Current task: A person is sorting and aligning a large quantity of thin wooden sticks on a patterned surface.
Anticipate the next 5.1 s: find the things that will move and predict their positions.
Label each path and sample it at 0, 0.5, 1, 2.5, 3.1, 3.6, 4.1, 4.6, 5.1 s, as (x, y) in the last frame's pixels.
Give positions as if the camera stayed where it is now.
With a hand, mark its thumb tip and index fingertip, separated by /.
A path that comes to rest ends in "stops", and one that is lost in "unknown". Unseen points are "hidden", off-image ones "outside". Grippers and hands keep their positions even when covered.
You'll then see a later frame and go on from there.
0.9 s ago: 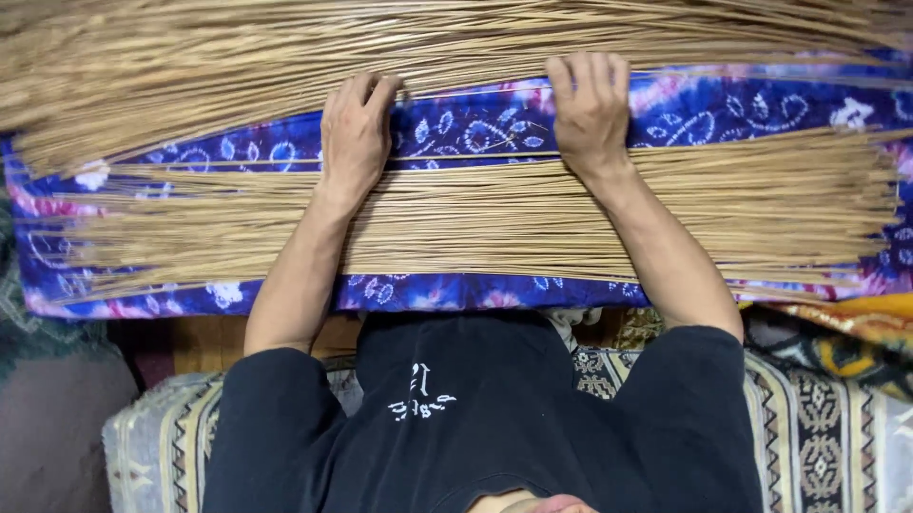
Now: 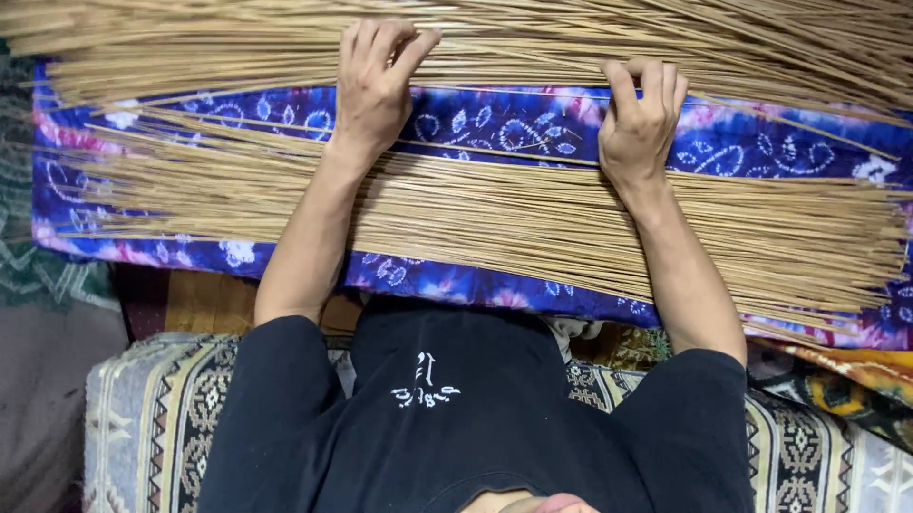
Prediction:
thin wooden stick: (514, 90) (524, 154) (518, 172) hidden hidden hidden hidden hidden hidden
thin wooden stick: hidden hidden hidden (577, 62) (586, 72) (655, 90) (699, 45) (428, 46) (295, 66)
left hand: (398, 47)/(432, 32) (400, 142)/(442, 131) (432, 175)/(428, 166) (421, 35)/(437, 23) (415, 50)/(443, 30) (369, 76)/(380, 61) (361, 119)/(375, 112) (473, 139)/(501, 125) (469, 142)/(457, 108)
right hand: (629, 94)/(608, 65) (629, 166)/(608, 151) (598, 190)/(602, 183) (721, 60)/(707, 45) (725, 68)/(735, 81) (845, 92)/(814, 64) (588, 154)/(610, 150) (475, 213)/(482, 173) (592, 184)/(591, 180)

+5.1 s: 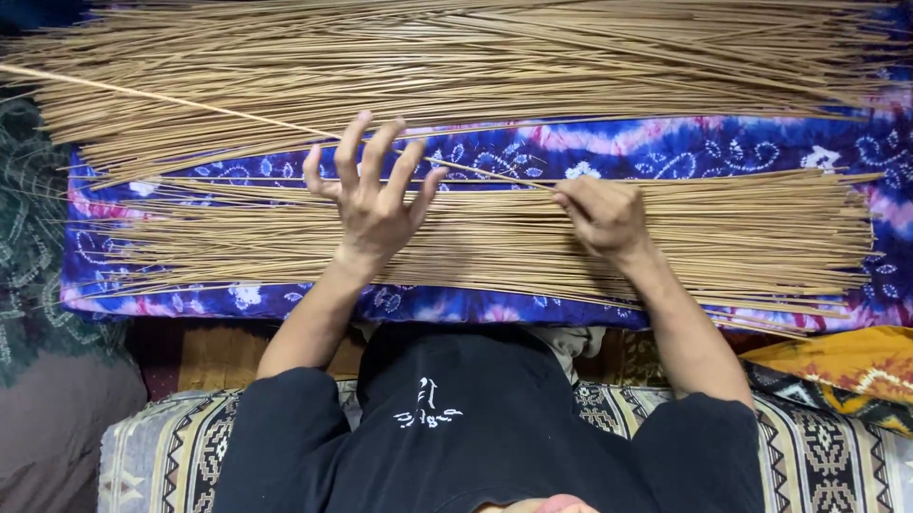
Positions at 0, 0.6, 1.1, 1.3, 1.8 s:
thin wooden stick: (292, 127) (499, 221) hidden hidden hidden
left hand: (438, 167)/(424, 141) (476, 233)/(493, 226) (426, 203)/(431, 198) (402, 150)/(404, 141) (394, 136)/(402, 137)
right hand: (559, 200)/(559, 197) (521, 233)/(523, 232) (556, 217)/(562, 205) (541, 174)/(546, 165) (539, 135)/(537, 124)

